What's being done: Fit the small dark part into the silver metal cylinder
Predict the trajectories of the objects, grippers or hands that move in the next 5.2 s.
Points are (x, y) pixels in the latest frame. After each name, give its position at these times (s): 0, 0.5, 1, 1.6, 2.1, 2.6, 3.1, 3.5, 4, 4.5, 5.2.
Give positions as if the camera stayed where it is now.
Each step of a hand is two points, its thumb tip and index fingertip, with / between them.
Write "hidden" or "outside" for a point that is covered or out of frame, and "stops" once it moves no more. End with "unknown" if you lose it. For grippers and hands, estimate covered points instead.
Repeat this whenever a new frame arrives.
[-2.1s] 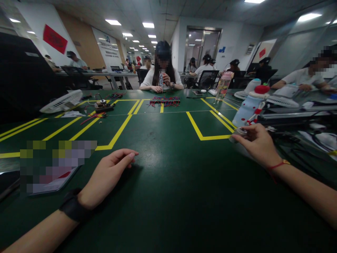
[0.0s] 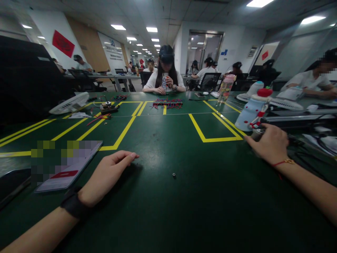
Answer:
silver metal cylinder: (255, 136) (254, 137) (254, 137) (254, 137) (254, 137) (254, 137) (237, 134) (193, 185) (192, 182) (187, 170) (187, 170)
small dark ring-shaped part: (174, 175) (175, 173) (260, 130) (257, 129) (257, 130) hidden hidden hidden hidden (186, 166) (181, 177)
left hand: (137, 154)/(139, 157) (138, 156)/(140, 159) (138, 157)/(140, 158) (139, 157)/(140, 158) (139, 157)/(141, 158) (139, 157)/(141, 159) (146, 160)/(148, 159) (184, 193)/(191, 173) (187, 197)/(193, 179) (182, 170)/(186, 164) (181, 178)/(181, 176)
right hand: (246, 136)/(256, 126) (178, 171)/(177, 170) (262, 130)/(261, 132) (258, 129)/(259, 130) (258, 131)/(260, 131) (255, 134)/(260, 132) (235, 137)/(242, 129) (195, 170)/(188, 177) (198, 171)/(194, 169) (186, 183)/(188, 159) (189, 183)/(184, 162)

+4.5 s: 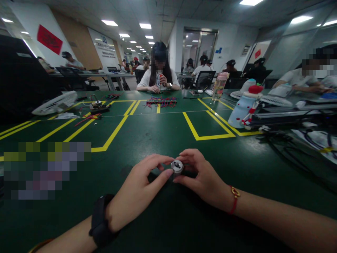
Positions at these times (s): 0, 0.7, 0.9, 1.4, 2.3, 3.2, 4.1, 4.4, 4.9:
silver metal cylinder: (177, 169) (178, 169) (185, 162) (245, 132) (243, 134) (243, 134) (241, 133) (199, 144) (184, 185)
small dark ring-shaped part: (177, 165) (172, 176) (171, 176) (171, 176) (246, 127) (244, 126) hidden hidden hidden
left hand: (172, 170)/(177, 163) (172, 177)/(173, 175) (169, 172)/(169, 166) (116, 154)/(120, 156) (120, 156)/(122, 152) (120, 157)/(122, 153) (120, 158)/(123, 154) (147, 168)/(149, 156) (174, 193)/(183, 178)
right hand: (176, 183)/(178, 158) (180, 182)/(175, 161) (186, 172)/(185, 153) (237, 134)/(245, 126) (248, 127)/(247, 128) (247, 130)/(246, 126) (239, 134)/(247, 127) (202, 137)/(202, 137) (184, 166)/(174, 179)

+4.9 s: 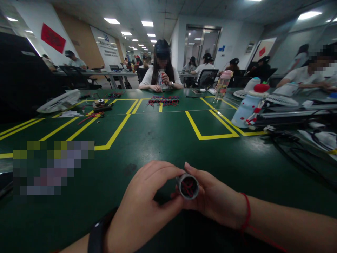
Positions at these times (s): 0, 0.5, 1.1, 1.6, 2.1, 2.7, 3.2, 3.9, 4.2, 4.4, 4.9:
silver metal cylinder: (188, 186) (173, 173) (182, 173) (179, 170) (182, 167) (240, 135) (258, 137) stops
small dark ring-shaped part: hidden hidden (181, 161) (179, 164) (172, 169) (172, 173) (172, 173) (260, 129) (262, 128) (262, 128) hidden
left hand: (177, 194)/(187, 179) (179, 179)/(174, 187) (184, 181)/(187, 182) (177, 169)/(180, 159) (171, 167)/(172, 167) (133, 150)/(135, 149) (127, 149)/(129, 149) (129, 150)/(131, 150) (128, 151)/(130, 150) (128, 151)/(130, 150) (125, 150)/(129, 148)
right hand: (188, 166)/(177, 179) (191, 164)/(183, 161) (185, 185)/(180, 162) (181, 183)/(180, 155) (184, 177)/(179, 159) (234, 139)/(239, 132) (204, 153)/(203, 142) (262, 128)/(263, 129) (264, 128)/(266, 130) (264, 127)/(266, 130) (262, 128)/(265, 128)

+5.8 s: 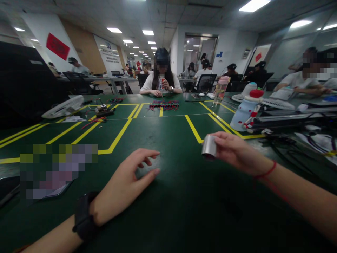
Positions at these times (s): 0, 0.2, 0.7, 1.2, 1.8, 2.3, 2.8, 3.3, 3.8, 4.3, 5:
silver metal cylinder: (210, 147) (182, 183) (176, 180) (175, 166) (180, 169) (195, 155) (252, 142) stops
small dark ring-shaped part: hidden hidden hidden (175, 160) (176, 158) (174, 174) (174, 174) (196, 148) (250, 131) (252, 134) (254, 135)
left hand: (156, 168)/(159, 153) (175, 187)/(187, 164) (180, 186)/(178, 169) (180, 174)/(178, 169) (175, 159)/(176, 160) (168, 167)/(169, 163) (128, 156)/(133, 160) (132, 157)/(135, 162) (132, 159)/(134, 165) stops
right hand: (216, 139)/(210, 138) (185, 163)/(178, 169) (186, 166)/(175, 177) (182, 174)/(174, 161) (180, 179)/(177, 163) (194, 161)/(196, 148) (237, 144)/(247, 130) (201, 149)/(198, 148) (252, 133)/(253, 133) (253, 135)/(254, 134) (254, 137)/(256, 136)

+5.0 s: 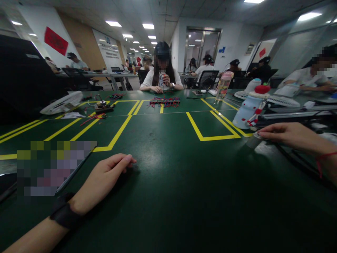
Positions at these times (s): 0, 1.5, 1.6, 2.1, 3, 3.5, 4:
silver metal cylinder: (254, 141) (186, 170) (184, 177) (182, 165) (182, 165) (188, 160) (259, 137)
small dark ring-shaped part: (258, 133) hidden hidden (183, 159) (175, 172) stops
left hand: (133, 157)/(135, 163) (171, 177)/(172, 155) (177, 181)/(181, 162) (169, 170)/(179, 163) (173, 172)/(175, 172) (172, 168)/(174, 165) (128, 156)/(131, 154)
right hand: (258, 135)/(260, 134) (193, 156)/(191, 157) (188, 160)/(185, 164) (182, 171)/(182, 159) (183, 175)/(181, 154) (188, 167)/(186, 151) (255, 137)/(262, 129)

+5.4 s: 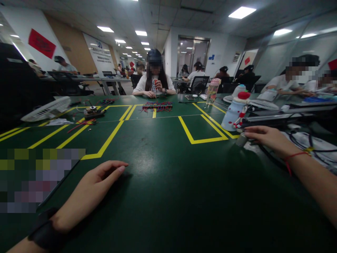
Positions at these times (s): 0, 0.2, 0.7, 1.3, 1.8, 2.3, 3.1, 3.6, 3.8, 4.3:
silver metal cylinder: (242, 140) (242, 140) (242, 140) (213, 142) (173, 169) (173, 168) (172, 169) (232, 141) (240, 139) (238, 140)
small dark ring-shaped part: (244, 132) (245, 132) hidden hidden (173, 164) (174, 163) (169, 177) (166, 175) stops
left hand: (124, 168)/(127, 164) (126, 168)/(128, 165) (126, 167)/(127, 165) (127, 169)/(129, 165) (140, 168)/(143, 162) (173, 161)/(176, 163) (168, 176)/(167, 174) (125, 162)/(127, 160) (122, 162)/(125, 161) (128, 163)/(129, 165)
right hand: (246, 131)/(247, 131) (247, 131)/(247, 133) (247, 134)/(247, 131) (215, 146)/(216, 137) (173, 180)/(173, 158) (173, 180)/(171, 161) (173, 180)/(168, 162) (228, 143)/(230, 136) (236, 140)/(243, 132) (168, 175)/(168, 171)

